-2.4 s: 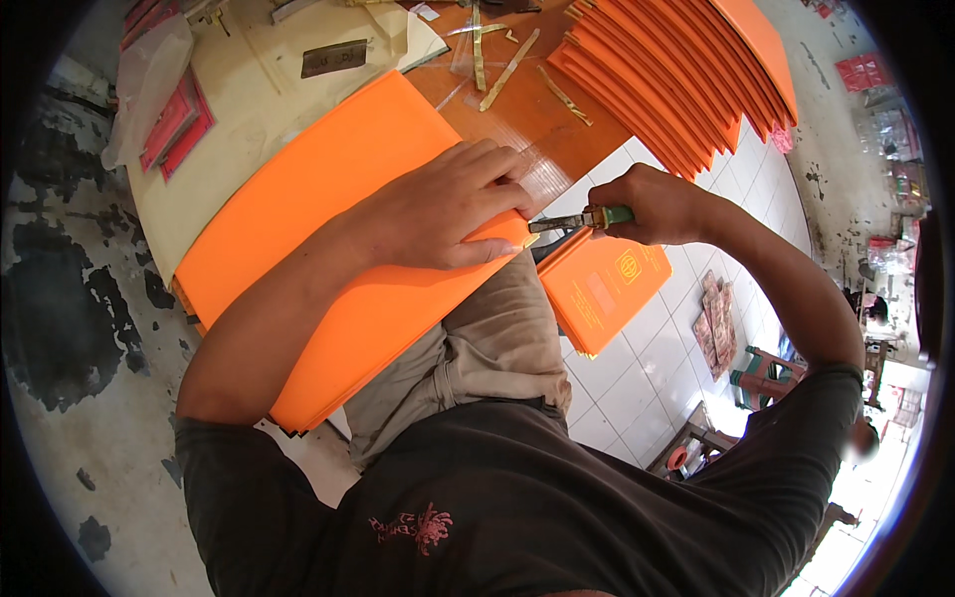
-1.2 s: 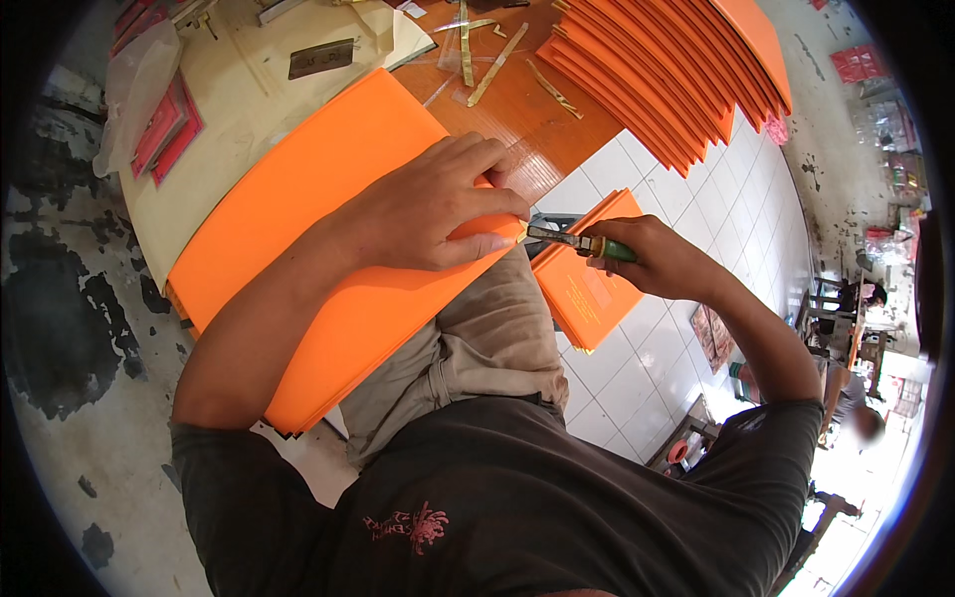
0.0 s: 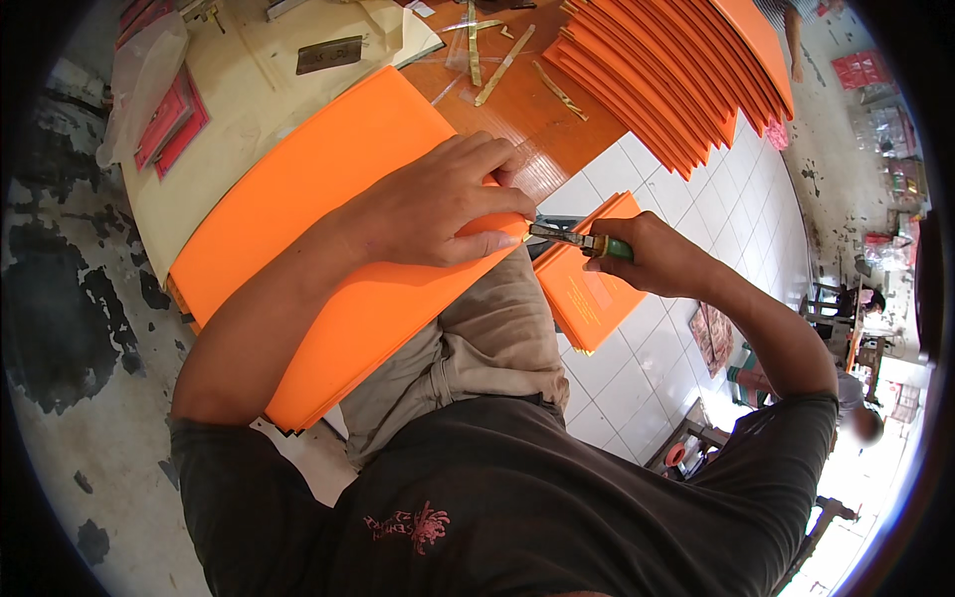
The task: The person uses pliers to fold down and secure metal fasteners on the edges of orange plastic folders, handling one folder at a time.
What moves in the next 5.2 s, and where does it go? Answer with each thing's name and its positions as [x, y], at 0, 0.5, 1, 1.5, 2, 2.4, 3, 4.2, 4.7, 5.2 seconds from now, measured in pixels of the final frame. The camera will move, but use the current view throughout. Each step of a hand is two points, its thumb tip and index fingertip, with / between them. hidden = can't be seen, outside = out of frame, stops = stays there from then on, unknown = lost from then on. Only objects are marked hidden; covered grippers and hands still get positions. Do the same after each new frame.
green-handled pliers: [582, 242] [582, 244] [584, 277] [578, 299] [580, 320] [576, 330] [562, 312] [566, 298] [603, 184] [514, 104]
left hand: [516, 241]/[526, 214] [515, 243]/[528, 215] [512, 241]/[528, 213] [502, 255]/[519, 208] [513, 237]/[510, 211] [515, 233]/[510, 209] [505, 248]/[517, 211] [499, 239]/[506, 208] [519, 239]/[516, 213] [398, 258]/[404, 206]
right hand: [592, 267]/[594, 250] [593, 266]/[592, 248] [588, 300]/[588, 284] [573, 316]/[559, 311] [571, 331]/[554, 327] [570, 340]/[554, 332] [552, 328]/[536, 316] [556, 312]/[540, 306] [590, 200]/[588, 192] [499, 123]/[529, 90]

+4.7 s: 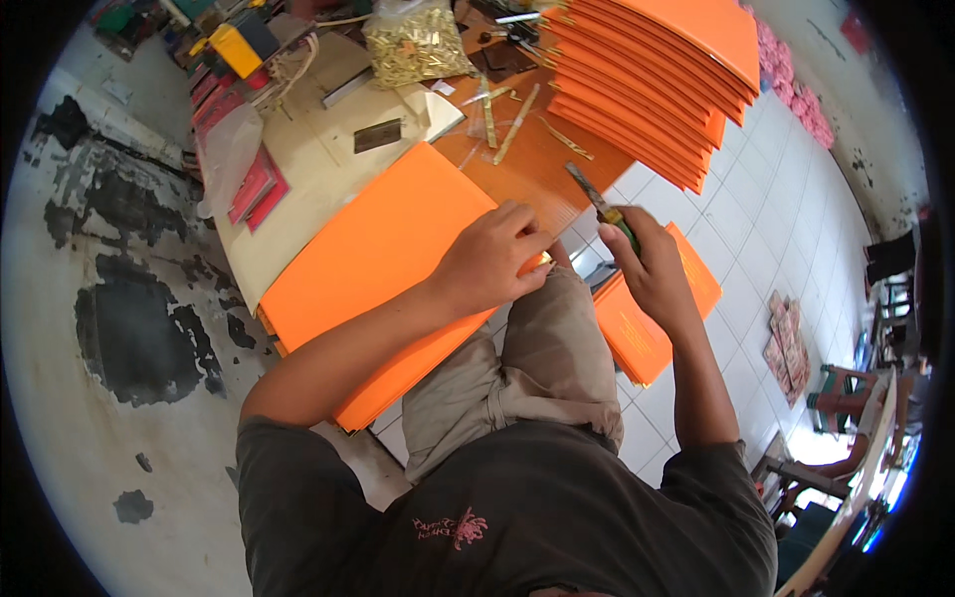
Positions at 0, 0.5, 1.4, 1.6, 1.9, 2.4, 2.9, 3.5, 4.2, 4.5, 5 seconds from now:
orange plastic folder with clear sleeves: [400, 276] [395, 284] [388, 287] [388, 289] [384, 286] [311, 208] [377, 221] [323, 309] [371, 305] [392, 297] [360, 292]
green-handled pliers: [607, 212] [533, 157] stops
left hand: [547, 272]/[543, 250] [440, 289]/[442, 248] [246, 331]/[245, 305] [208, 341]/[211, 318] [168, 367]/[173, 344] [196, 340]/[182, 320] [286, 266]/[244, 197] [265, 301]/[202, 247] [262, 383]/[214, 313] [270, 412]/[243, 366] [227, 388]/[241, 365]
right hand: [599, 229]/[604, 223] [525, 175]/[547, 142] [468, 309]/[419, 290] [466, 306]/[421, 291] [442, 281]/[396, 266] [387, 170]/[387, 118] [325, 184]/[364, 149] [339, 314]/[329, 244] [437, 174]/[406, 157] [487, 123]/[462, 115] [533, 169]/[506, 159]

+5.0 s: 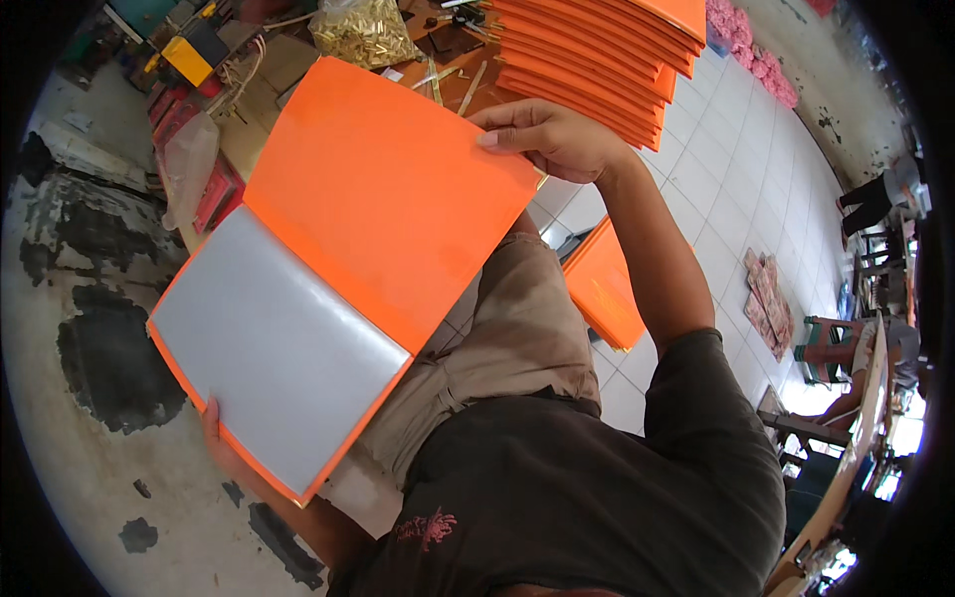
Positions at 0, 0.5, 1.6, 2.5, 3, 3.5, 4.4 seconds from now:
green-handled pliers: [481, 135] [481, 135] [544, 145] [536, 249] [539, 264] [536, 267] [577, 244]
left hand: [210, 399]/[222, 375] [206, 371]/[221, 355] [219, 366]/[220, 346] [223, 349]/[234, 338] [218, 334]/[226, 322] [195, 300]/[203, 294] [161, 278]/[152, 268]
right hand: [481, 141]/[455, 136] [512, 128]/[502, 119] [566, 157]/[555, 154] [543, 269]/[527, 258] [549, 283]/[529, 266] [552, 291]/[535, 276] [586, 262]/[582, 245]

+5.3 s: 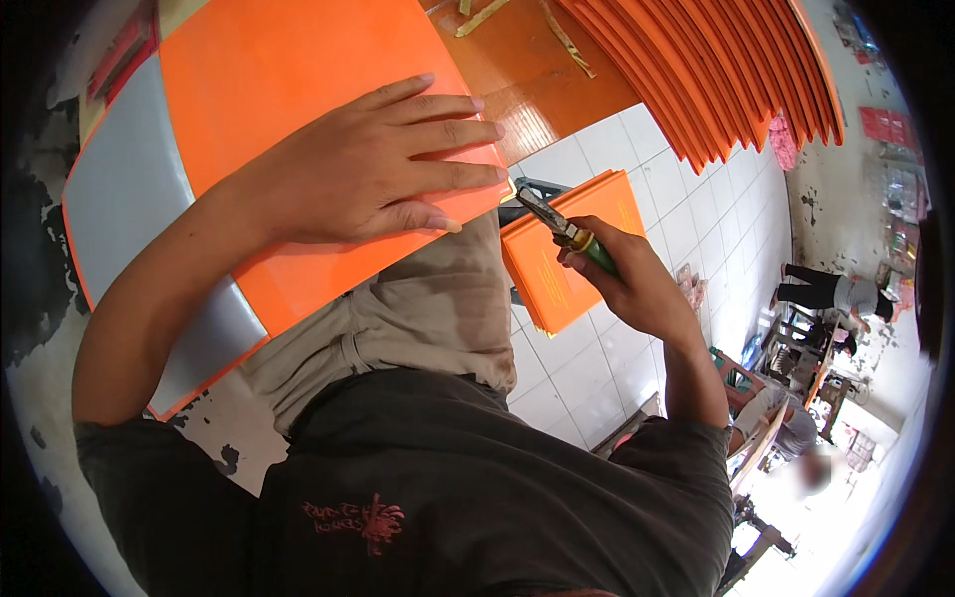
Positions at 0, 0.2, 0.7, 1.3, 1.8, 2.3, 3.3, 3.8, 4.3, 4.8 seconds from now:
orange plastic folder with clear sleeves: [204, 209] [204, 209] [204, 209] [204, 209] [204, 209] [204, 209] [266, 131] [214, 172] [201, 178] [229, 162]
green-handled pliers: [571, 234] [570, 235] [572, 236] [575, 236] [573, 235] [573, 232] [547, 238] [521, 204] [577, 107] outside
left hand: [451, 240]/[495, 173] [449, 240]/[494, 175] [449, 236]/[492, 177] [448, 234]/[491, 200] [445, 230]/[492, 200] [448, 225]/[491, 197] [81, 172]/[74, 165] [84, 216]/[103, 200] [84, 302]/[103, 271] [134, 348]/[147, 317]
right hand: [571, 259]/[566, 228] [570, 260]/[565, 229] [571, 261]/[568, 229] [566, 258]/[576, 248] [562, 259]/[576, 249] [569, 255]/[572, 242] [511, 246]/[513, 233] [462, 205]/[474, 200] [505, 110]/[520, 111] [495, 15]/[498, 17]

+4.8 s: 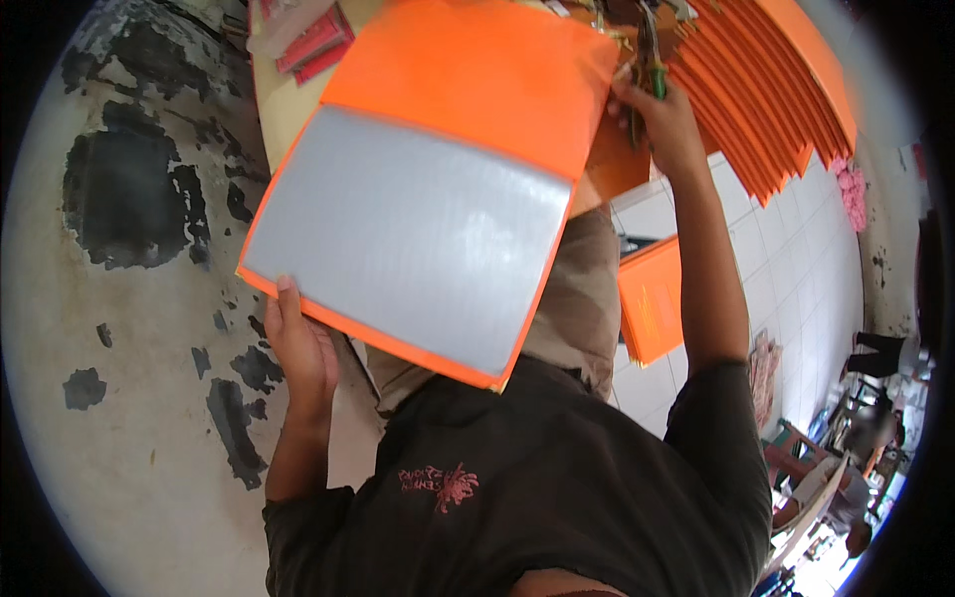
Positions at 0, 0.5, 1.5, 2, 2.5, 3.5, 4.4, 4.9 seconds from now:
orange plastic folder with clear sleeves: [451, 142] [493, 127] [488, 212] stops
green-handled pliers: [649, 67] [642, 115] [596, 396] [596, 393] [597, 392] [597, 391] [613, 371] [615, 367]
left hand: [280, 278]/[298, 261] [354, 312]/[376, 318] [552, 348]/[572, 334] stops
right hand: [620, 82]/[620, 84] [631, 65]/[625, 69] [588, 415]/[596, 387] [584, 412]/[595, 384] [579, 407]/[595, 391] [580, 403]/[593, 386] [613, 387]/[610, 362] [612, 385]/[616, 358]

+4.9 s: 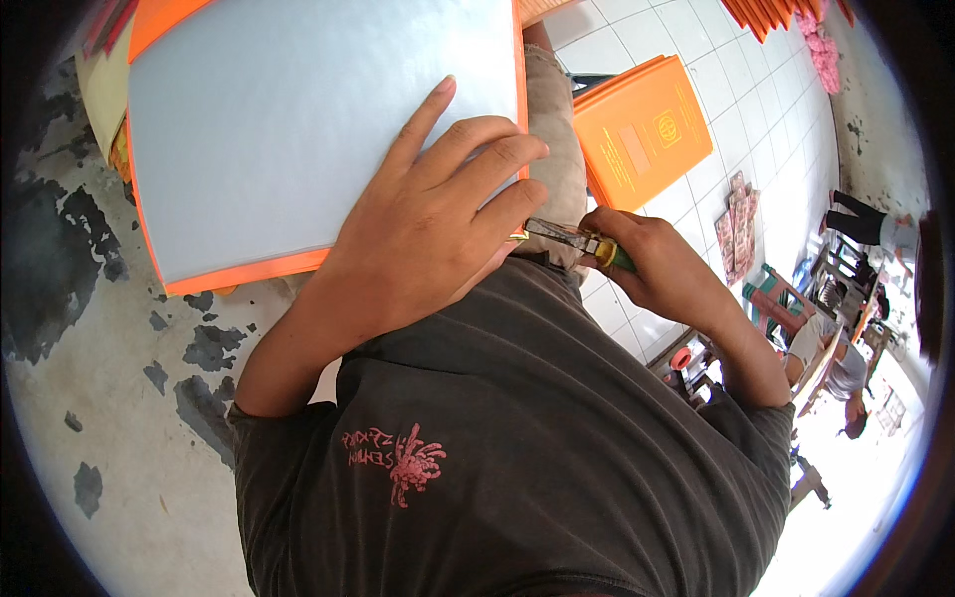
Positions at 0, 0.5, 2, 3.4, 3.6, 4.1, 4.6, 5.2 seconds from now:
orange plastic folder with clear sleeves: [313, 90] [313, 90] outside [367, 1] [302, 20] [178, 107] [175, 100] [183, 111]
green-handled pliers: [589, 243] [590, 242] [606, 181] [762, 91] [739, 36] outside [624, 13] [549, 249]
left hand: [497, 241]/[529, 204] [496, 242]/[529, 203] [152, 169]/[169, 165] [194, 112]/[219, 73] [163, 179]/[175, 132] [154, 241]/[159, 210] [160, 237]/[168, 204] [234, 305]/[259, 312]
right hand: [590, 267]/[589, 232] [573, 265]/[589, 238] [541, 196]/[570, 175] [728, 86]/[731, 63] [703, 31]/[700, 18] outside [591, 19]/[567, 31] [538, 277]/[537, 241]

